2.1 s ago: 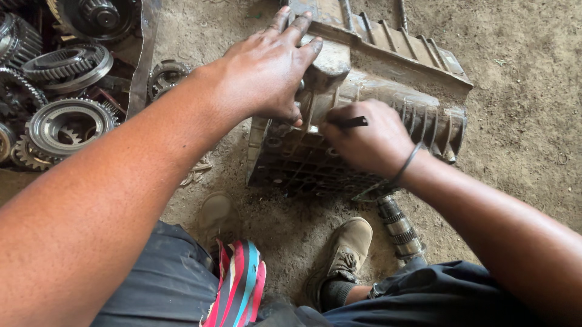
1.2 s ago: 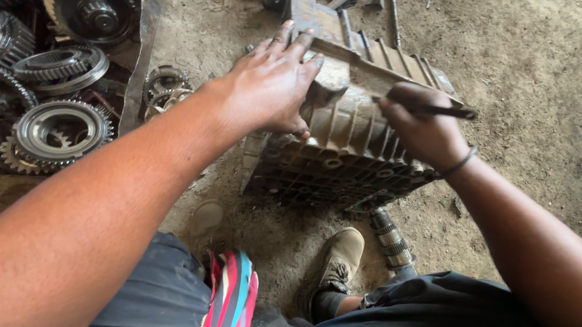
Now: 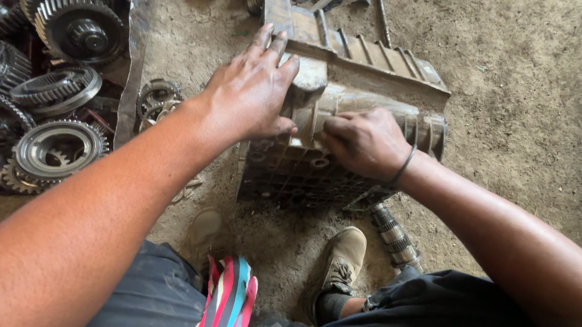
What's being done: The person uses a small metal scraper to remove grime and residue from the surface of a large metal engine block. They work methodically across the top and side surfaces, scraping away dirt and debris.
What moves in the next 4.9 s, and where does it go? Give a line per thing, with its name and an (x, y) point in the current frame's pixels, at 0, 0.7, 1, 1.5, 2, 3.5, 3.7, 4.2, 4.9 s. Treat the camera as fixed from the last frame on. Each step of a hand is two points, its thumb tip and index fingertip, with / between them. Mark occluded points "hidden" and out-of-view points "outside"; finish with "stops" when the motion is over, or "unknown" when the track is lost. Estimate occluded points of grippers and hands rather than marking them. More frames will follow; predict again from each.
thin black metal scraper blade: hidden (348, 126) (352, 115) (345, 115) (356, 112) (379, 99) (372, 111) (375, 107) (364, 113)
left hand: (288, 135)/(286, 52) (288, 136)/(289, 51) (288, 136)/(290, 48) (289, 128)/(291, 53) (290, 129)/(289, 52) (295, 130)/(297, 47) stops
right hand: (320, 138)/(333, 142) (329, 134)/(333, 145) (326, 131)/(325, 143) (323, 131)/(325, 137) (331, 131)/(328, 139) (343, 106)/(337, 124) (337, 119)/(332, 136) (339, 121)/(332, 137) (334, 111)/(337, 116)

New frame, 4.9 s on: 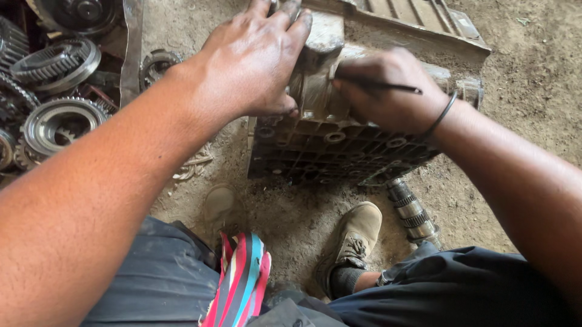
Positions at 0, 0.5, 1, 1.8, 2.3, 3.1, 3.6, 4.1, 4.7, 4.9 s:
thin black metal scraper blade: (375, 84) (360, 124) (351, 117) (355, 108) (380, 87) (408, 57) (394, 72) (368, 117) (373, 100) (370, 92)
right hand: (341, 82)/(344, 89) (332, 111)/(348, 117) (336, 108)/(352, 121) (340, 104)/(353, 117) (337, 86)/(339, 100) (376, 65)/(375, 82) (350, 68)/(345, 81) (345, 115)/(349, 114) (347, 99)/(350, 109) (346, 97)/(356, 107)

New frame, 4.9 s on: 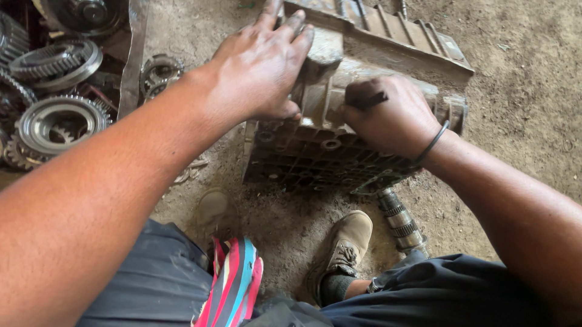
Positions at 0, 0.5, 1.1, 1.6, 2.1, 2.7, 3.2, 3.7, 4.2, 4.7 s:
thin black metal scraper blade: (366, 102) (378, 82) (362, 92) (387, 90) (383, 97) (381, 124) (379, 108) (400, 90) (376, 98) (364, 59)
right hand: (343, 105)/(352, 115) (343, 110)/(354, 126) (339, 106)/(357, 118) (347, 99)/(353, 113) (351, 90)/(359, 103) (344, 110)/(349, 117) (347, 89)/(360, 112) (357, 96)/(359, 109) (366, 109)/(367, 108) (388, 68)/(411, 34)

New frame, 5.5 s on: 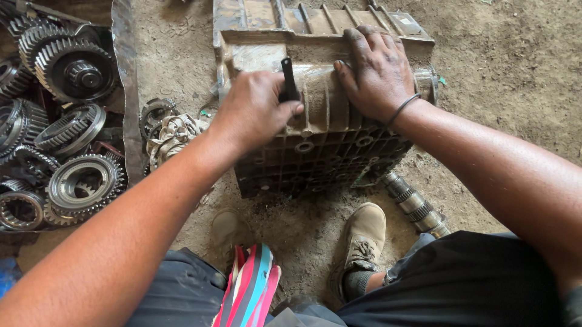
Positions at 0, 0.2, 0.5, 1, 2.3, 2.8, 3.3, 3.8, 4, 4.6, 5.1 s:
thin black metal scraper blade: (290, 84) (301, 98) (298, 81) (310, 116) (317, 133) (311, 117) (316, 119) (303, 114) (296, 56) (259, 54) (271, 79)
left hand: (298, 103)/(292, 104) (303, 110)/(298, 111) (298, 89)/(296, 99) (291, 106)/(296, 120) (290, 114)/(295, 128) (294, 112)/(296, 122) (284, 109)/(294, 121) (302, 110)/(297, 118) (293, 76)/(295, 75) (289, 76)/(288, 82) (289, 81)/(284, 85)

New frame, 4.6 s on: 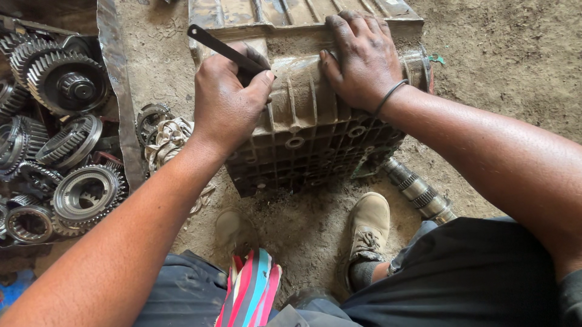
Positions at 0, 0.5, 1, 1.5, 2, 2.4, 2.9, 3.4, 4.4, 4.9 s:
thin black metal scraper blade: (232, 55) (247, 79) (233, 70) (232, 58) (253, 65) (276, 73) (280, 92) (283, 98) (297, 128) (272, 94)
left hand: (266, 73)/(265, 79) (266, 78)/(262, 84) (241, 79)/(246, 93) (241, 75)/(241, 98) (260, 72)/(259, 99) (278, 69)/(273, 82) (285, 86)/(280, 97) (278, 85)/(277, 96) (281, 99)/(284, 115) (275, 83)/(270, 96)

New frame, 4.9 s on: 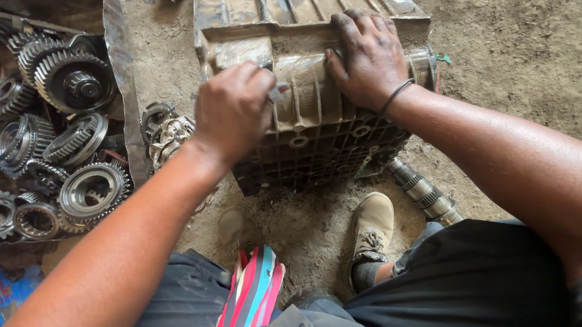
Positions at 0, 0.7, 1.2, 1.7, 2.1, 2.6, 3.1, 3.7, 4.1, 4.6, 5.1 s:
thin black metal scraper blade: (276, 92) (276, 86) (311, 57) (298, 66) (297, 62) (305, 64) (305, 76) (315, 122) (315, 83) (302, 69) (298, 89)
left hand: (279, 80)/(273, 93) (284, 91)/(262, 107) (221, 51)/(191, 21) (220, 55)/(200, 30) (217, 53)/(201, 32) stops
right hand: (331, 50)/(340, 11) (284, 91)/(291, 89) (282, 91)/(291, 90) (270, 79)/(280, 93) (272, 84)/(283, 103) (275, 85)/(279, 87) (276, 93)/(280, 92) (278, 119)/(290, 119) (287, 115)/(298, 114) (288, 94)/(304, 102) (278, 110)/(301, 122)

